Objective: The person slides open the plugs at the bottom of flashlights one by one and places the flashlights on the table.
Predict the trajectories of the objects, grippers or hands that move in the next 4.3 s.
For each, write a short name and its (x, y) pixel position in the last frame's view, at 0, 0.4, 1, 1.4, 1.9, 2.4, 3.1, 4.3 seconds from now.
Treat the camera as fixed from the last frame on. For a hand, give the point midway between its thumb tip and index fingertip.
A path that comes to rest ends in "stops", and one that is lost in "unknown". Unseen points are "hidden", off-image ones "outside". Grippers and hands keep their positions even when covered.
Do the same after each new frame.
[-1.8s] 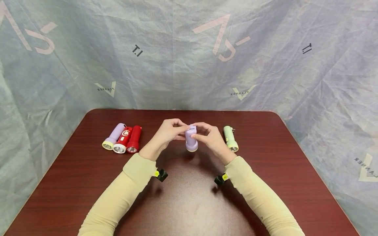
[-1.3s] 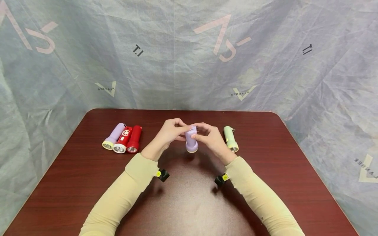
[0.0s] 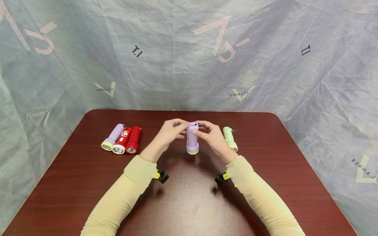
purple flashlight: (193, 140) (194, 138) (195, 138) (196, 139) (197, 139) (197, 137) (201, 134) (211, 133)
left hand: (190, 124) (192, 125) (194, 129) (195, 129) (195, 129) (195, 127) (199, 127) (210, 138)
right hand: (194, 127) (197, 125) (197, 124) (198, 125) (199, 129) (200, 134) (204, 132) (214, 131)

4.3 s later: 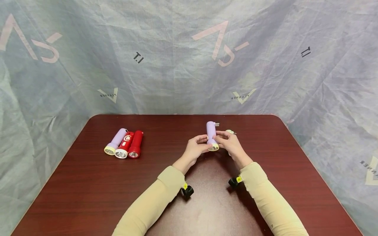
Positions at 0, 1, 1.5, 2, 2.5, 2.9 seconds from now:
purple flashlight: (212, 136) (214, 142) (214, 142) (214, 142) (214, 142) (214, 146)
left hand: (211, 140) (214, 145) (214, 145) (214, 145) (208, 143) (195, 136)
right hand: (215, 134) (218, 140) (218, 141) (217, 141) (216, 137) (205, 133)

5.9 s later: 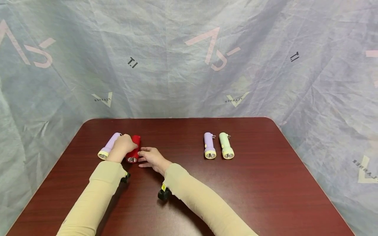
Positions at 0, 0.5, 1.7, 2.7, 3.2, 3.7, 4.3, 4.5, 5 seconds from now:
solid red flashlight: (134, 149) (135, 149) (146, 143) (157, 141) (162, 143) (166, 145) (171, 147) stops
left hand: (133, 144) (132, 144) (143, 139) (155, 138) (159, 140) (164, 142) (168, 145) (169, 145) (170, 137)
right hand: (139, 151) (138, 153) (149, 146) (162, 146) (166, 147) (170, 144) (173, 143) stops

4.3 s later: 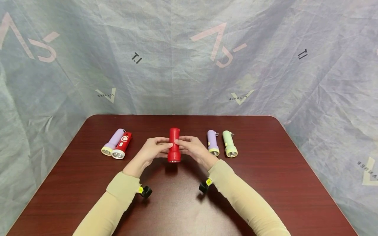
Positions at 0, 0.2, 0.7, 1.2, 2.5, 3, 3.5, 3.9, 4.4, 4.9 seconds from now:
solid red flashlight: (174, 145) (175, 145) (176, 147) (178, 148) (182, 147) (184, 146) (185, 145) stops
left hand: (171, 143) (172, 142) (173, 134) (175, 133) (181, 136) stops
right hand: (176, 140) (177, 140) (178, 142) (180, 142) (184, 135) stops

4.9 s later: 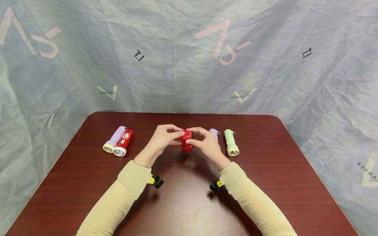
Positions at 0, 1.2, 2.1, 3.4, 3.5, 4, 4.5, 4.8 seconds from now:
right hand: (187, 135) (187, 137) (190, 132) (193, 130) (193, 130) (194, 135) stops

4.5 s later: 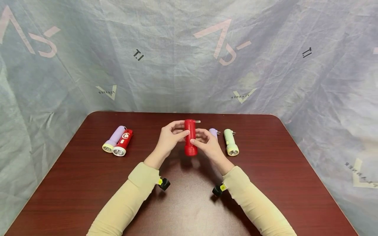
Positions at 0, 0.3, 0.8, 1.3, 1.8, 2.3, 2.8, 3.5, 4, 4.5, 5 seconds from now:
left hand: (188, 127) (188, 127) (189, 133) (190, 139) (190, 139) (191, 137) (194, 137) (194, 140) (194, 142) stops
right hand: (193, 136) (193, 135) (194, 133) (195, 133) (195, 134) (196, 135) (198, 138) (199, 141) (198, 143) stops

